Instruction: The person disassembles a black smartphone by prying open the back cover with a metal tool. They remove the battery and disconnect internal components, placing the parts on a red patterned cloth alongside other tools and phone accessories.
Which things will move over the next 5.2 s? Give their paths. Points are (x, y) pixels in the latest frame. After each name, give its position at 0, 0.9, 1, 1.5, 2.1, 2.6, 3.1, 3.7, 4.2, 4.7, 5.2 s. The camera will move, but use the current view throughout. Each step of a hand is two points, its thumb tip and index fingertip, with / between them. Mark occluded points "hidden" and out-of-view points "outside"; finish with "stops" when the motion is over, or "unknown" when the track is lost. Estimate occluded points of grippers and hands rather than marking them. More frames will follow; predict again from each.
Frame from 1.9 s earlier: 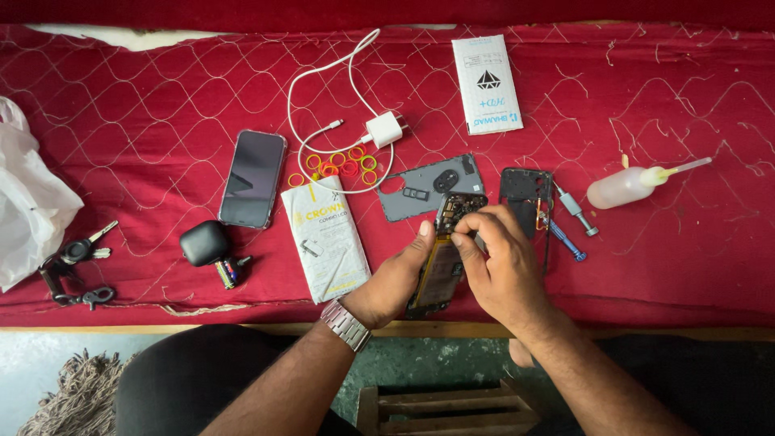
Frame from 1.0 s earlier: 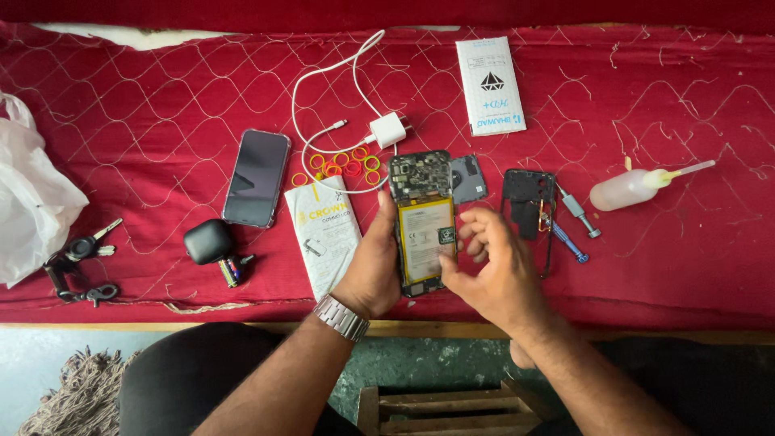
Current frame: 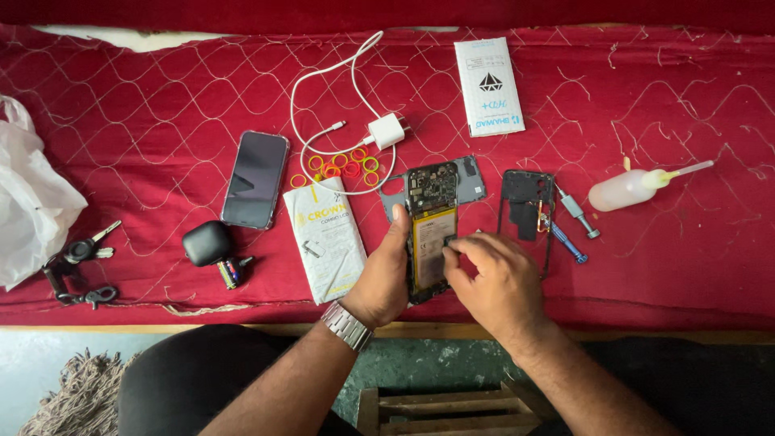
opened smartphone chassis: (434, 234) (418, 230) (418, 230) (396, 217) (424, 232) (440, 249) (436, 249) (442, 261) (439, 246) (445, 260) (453, 271)
yellow-edged phone battery: (435, 248) (432, 250) (432, 251) (482, 218) (506, 226) (513, 224) stops
phone motherboard: (432, 187) (413, 180) (413, 181) (380, 169) (423, 182) (447, 203) (450, 206) (459, 212) (442, 203) (454, 217) (471, 233)
left hand: (394, 210)/(451, 217) (380, 198)/(448, 211) (399, 205)/(452, 218) (332, 187)/(412, 184) (365, 195)/(446, 205) (392, 212)/(457, 237) (399, 216)/(455, 239) (416, 221)/(463, 247) (434, 233)/(445, 250) (446, 294)/(466, 271) (459, 312)/(468, 290)
right hand: (449, 252)/(455, 242) (457, 260)/(462, 255) (453, 257)/(463, 240) (494, 215)/(499, 194) (516, 214)/(547, 176) (457, 246)/(459, 235) (438, 266)/(445, 251) (450, 248)/(457, 223) (435, 299)/(437, 293) (481, 236)/(493, 205) (452, 258)/(463, 205)

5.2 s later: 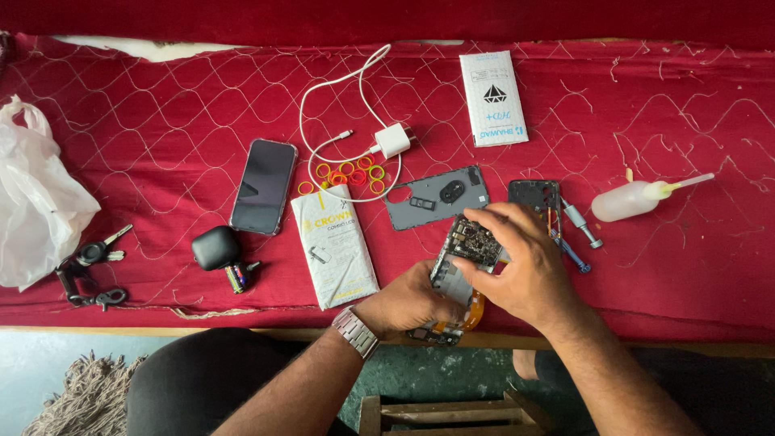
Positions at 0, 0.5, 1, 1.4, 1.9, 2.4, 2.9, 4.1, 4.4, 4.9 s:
opened smartphone chassis: (458, 277) (453, 279) (452, 270) (437, 256) (445, 252) (444, 256) (451, 260) (457, 254) stops
phone motherboard: (476, 240) (482, 245) (521, 207) (520, 206) (493, 225) (446, 232) (454, 244) (454, 253) stops
left hand: (464, 318)/(473, 297) (468, 322)/(473, 296) (464, 303)/(460, 254) (436, 241)/(448, 235) (453, 258)/(422, 203) (436, 247)/(447, 243) (440, 254)/(452, 251) (452, 267)/(449, 261) (453, 266)/(449, 259) (455, 272)/(452, 260)
right hand: (457, 264)/(468, 212) (468, 256)/(470, 214) (545, 196)/(535, 188) (545, 197)/(542, 178) (485, 235)/(497, 225) (460, 274)/(470, 248) (484, 238)/(481, 219) (477, 248)/(479, 237) (475, 246)/(481, 237) (476, 244)/(480, 243)

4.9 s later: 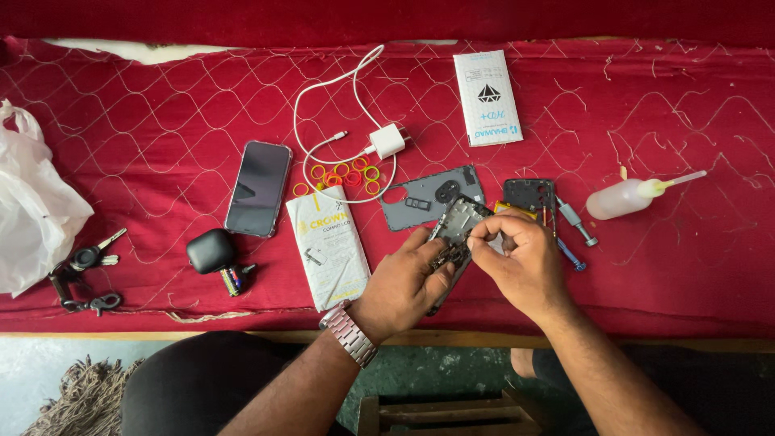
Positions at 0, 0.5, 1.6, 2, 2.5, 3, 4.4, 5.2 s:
opened smartphone chassis: (453, 252) (455, 254) (435, 260) (438, 256) (431, 263) (422, 237) (433, 266) (400, 246)
phone motherboard: (452, 252) (453, 256) (515, 178) (485, 192) (476, 195) (494, 223) (467, 227) (467, 227)
left hand: (451, 271)/(448, 259) (453, 274)/(450, 260) (432, 281)/(424, 223) (428, 302)/(420, 211) (435, 251)/(407, 216) (416, 223)/(413, 217) (425, 249)/(442, 245) (358, 203)/(392, 204)
right hand: (472, 243)/(476, 242) (478, 252)/(480, 248) (539, 191)/(538, 189) (514, 203)/(512, 203) (507, 210)/(502, 205) (507, 229)/(506, 210) (454, 264)/(456, 251) (472, 197)/(472, 185)

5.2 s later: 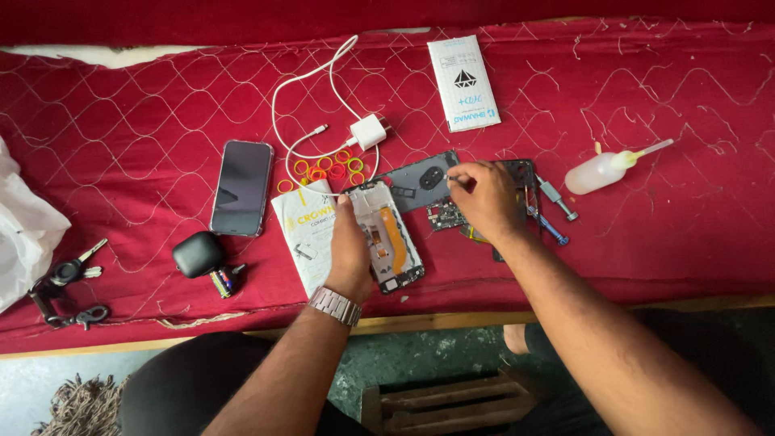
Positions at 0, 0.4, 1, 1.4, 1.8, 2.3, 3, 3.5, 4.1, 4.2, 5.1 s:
opened smartphone chassis: (385, 236) (385, 230) (380, 213) stops
phone motherboard: (444, 216) (448, 213) (438, 206) (427, 219) (432, 226) (421, 223) (414, 220) (418, 224) hidden hidden (371, 200)
left hand: (341, 197)/(374, 196) (361, 198)/(366, 202) (419, 223)/(402, 194) (437, 237)/(442, 228) (440, 243)/(447, 234) (424, 239)/(428, 238) (420, 231)/(427, 226) (423, 240)/(426, 209) (412, 240)/(418, 202) (412, 239)/(419, 203) (377, 209)/(381, 201)
right hand: (453, 184)/(452, 173) (456, 227)/(460, 190) (459, 221)/(464, 212) (455, 222)/(455, 213) (449, 232)/(453, 228) (449, 216)/(455, 214) (443, 220)/(441, 213) (427, 218)/(430, 214) (424, 218)/(425, 220) (423, 218)/(423, 220) (468, 165)/(462, 163)

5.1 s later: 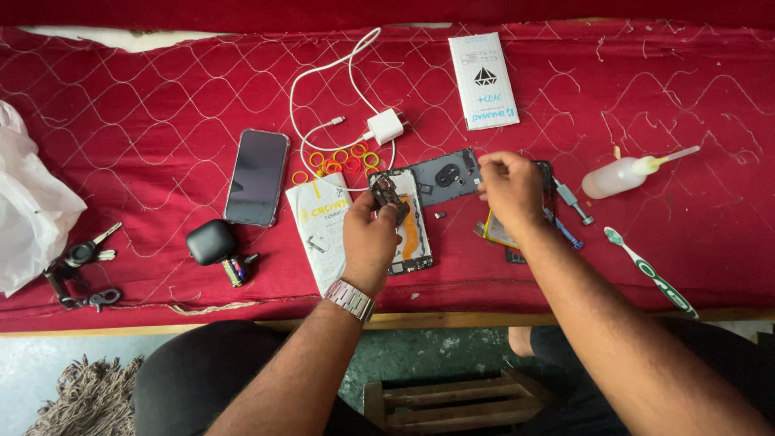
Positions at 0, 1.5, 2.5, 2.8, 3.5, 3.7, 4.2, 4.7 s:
opened smartphone chassis: (406, 223) (406, 223) (414, 226) (420, 229) (432, 250) (447, 270) (449, 287) (404, 273)
phone motherboard: (387, 196) (446, 247) (457, 226) stops
silver precision screwdriver: (569, 197) (569, 197) (584, 197) (633, 188) (637, 200) (648, 201) (518, 235) (478, 248)
white Crown packet with yellow lettering: (323, 233) (323, 233) (323, 233) (323, 233) (323, 233) (323, 233) (325, 238) (301, 239)
left hand: (392, 206)/(395, 198) (436, 257)/(436, 242) (395, 253)/(382, 234) (396, 253)/(431, 216) (394, 279)/(423, 217) (406, 297)/(428, 226) (430, 306)/(419, 242) (402, 298)/(382, 243)
right hand: (484, 165)/(478, 163) (594, 227)/(598, 219) (589, 217)/(601, 209) (621, 190)/(625, 180) (638, 166)/(639, 171) (613, 177)/(641, 173) (489, 224)/(503, 210) (457, 247)/(465, 233)

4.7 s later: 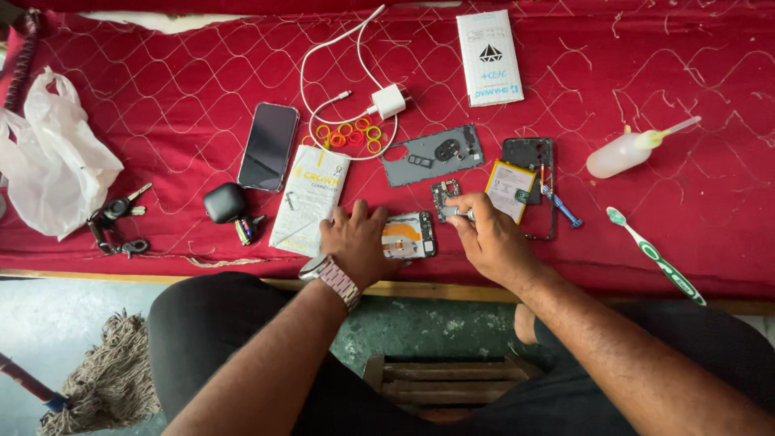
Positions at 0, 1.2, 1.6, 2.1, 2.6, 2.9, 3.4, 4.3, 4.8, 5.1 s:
opened smartphone chassis: (390, 236) (409, 230) stops
silver precision screwdriver: (460, 213) (464, 220) (457, 220) (436, 209) (442, 208) (449, 211) (446, 205) (437, 215) stops
left hand: (399, 269)/(383, 216) (421, 260)/(420, 204) (420, 261)/(419, 205) (416, 261)/(420, 204) (416, 260)/(422, 204) (415, 258)/(419, 205) (415, 260)/(419, 204) (417, 258)/(420, 205) stops
right hand: (454, 221)/(462, 207) (463, 227)/(475, 217) (455, 226)/(456, 213) (431, 210)/(443, 208) (441, 209)/(451, 206) (442, 209)/(445, 194) (437, 207)/(445, 196) (438, 222)/(433, 204) (429, 221)/(435, 203) (431, 223)/(436, 207)

